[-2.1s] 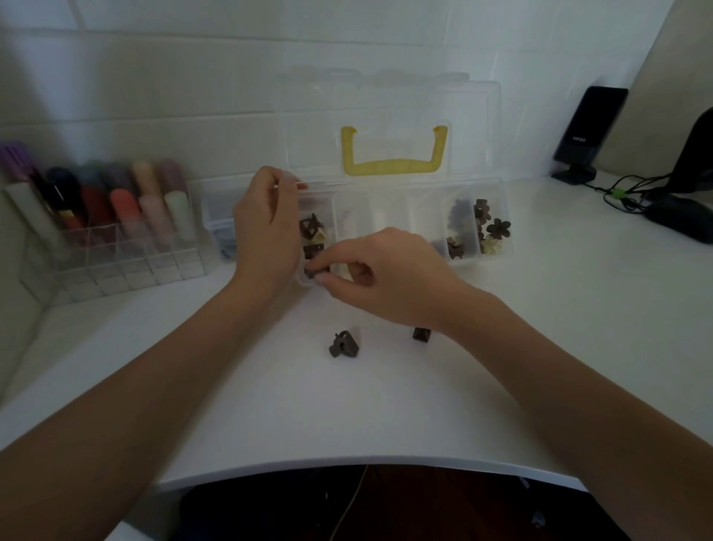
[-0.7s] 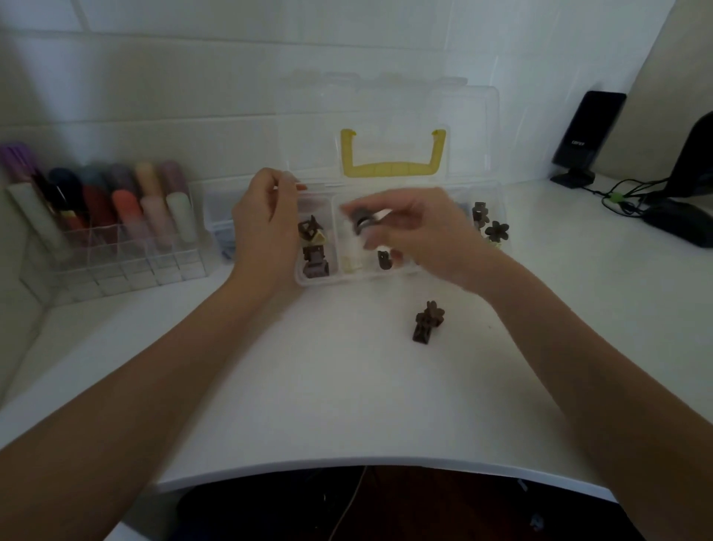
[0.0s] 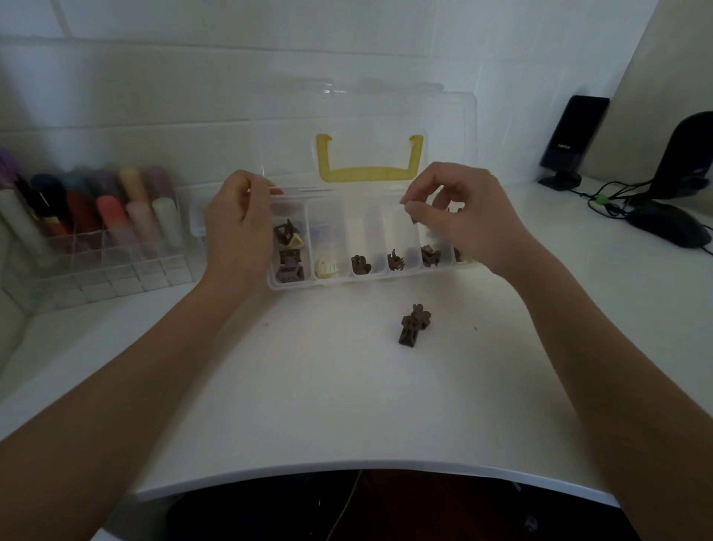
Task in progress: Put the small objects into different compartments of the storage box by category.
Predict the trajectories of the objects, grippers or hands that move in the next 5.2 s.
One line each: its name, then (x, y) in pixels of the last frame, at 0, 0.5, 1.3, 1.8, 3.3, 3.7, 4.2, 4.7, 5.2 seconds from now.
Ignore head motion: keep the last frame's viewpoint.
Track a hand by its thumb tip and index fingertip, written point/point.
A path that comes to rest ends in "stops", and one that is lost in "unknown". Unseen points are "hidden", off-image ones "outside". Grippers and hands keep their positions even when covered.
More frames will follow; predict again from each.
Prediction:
clear storage box with yellow handle: (373, 226) (373, 227) (376, 226) (377, 226) (377, 226) (379, 226) (389, 228) stops
gray claw hair clip: (413, 212) (379, 225) (319, 245) (327, 270) stops
dark brown rectangular hair clip: (409, 332) (409, 332) (409, 332) (409, 332) (336, 282) (315, 256) (297, 252) stops
brown flower hair clip: (420, 316) (420, 316) (420, 316) (420, 316) (420, 316) (420, 316) (420, 316) (420, 316) (385, 319)
left hand: (257, 179)/(273, 193) (257, 179)/(274, 194) (259, 178)/(276, 195) (259, 179)/(276, 195) (263, 180)/(276, 196) (263, 180)/(278, 196) (270, 182)/(284, 199) stops
right hand: (408, 207)/(408, 208) (376, 220)/(384, 216) (323, 252)/(326, 238) (345, 267)/(339, 278) (327, 279)/(338, 273) (318, 267)/(312, 244) (305, 251)/(304, 251) (346, 300)/(395, 289) (387, 339)/(396, 305)

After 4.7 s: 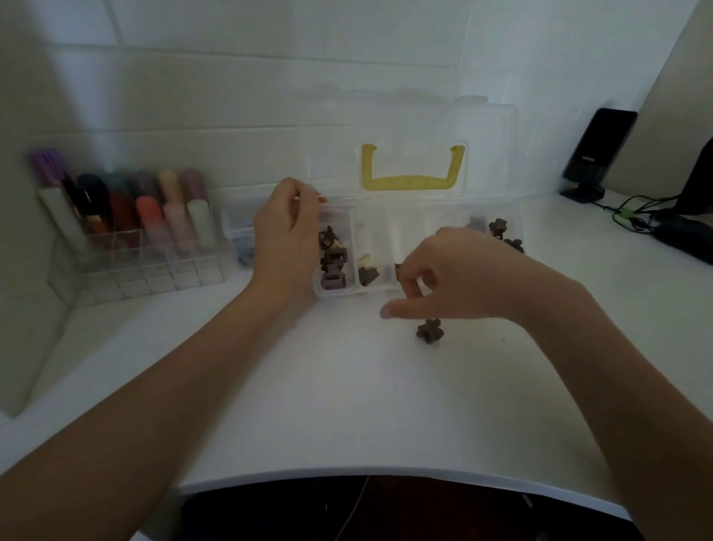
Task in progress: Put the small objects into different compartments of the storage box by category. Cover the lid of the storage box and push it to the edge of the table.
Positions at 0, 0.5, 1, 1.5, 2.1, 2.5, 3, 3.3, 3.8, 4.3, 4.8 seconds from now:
clear storage box with yellow handle: (416, 235) (415, 235) (409, 233) (402, 234) (399, 233) (399, 234) (427, 256) (432, 263) (425, 267) (434, 284) (433, 285)
brown flower hair clip: (430, 330) (426, 327) (426, 284) (482, 198) (505, 217) (526, 231) (526, 231) (526, 231) hidden hidden hidden
left hand: (304, 186)/(315, 208) (305, 185)/(317, 202) (299, 184)/(315, 202) (289, 190)/(303, 206) (288, 193)/(301, 208) (289, 191)/(302, 208) (322, 204)/(351, 200) (354, 226)/(353, 216) (355, 232)/(360, 228) (390, 317)/(353, 240) (391, 300)/(352, 246)
right hand: (377, 306)/(424, 297) (414, 346)/(424, 313) (413, 283)/(420, 281) (472, 197)/(477, 190) (512, 202)/(492, 195) (526, 197)/(498, 183) (556, 182)/(515, 203) (523, 246)/(498, 224) (530, 235)/(505, 228) (495, 298)/(522, 254) (493, 296)/(525, 257)

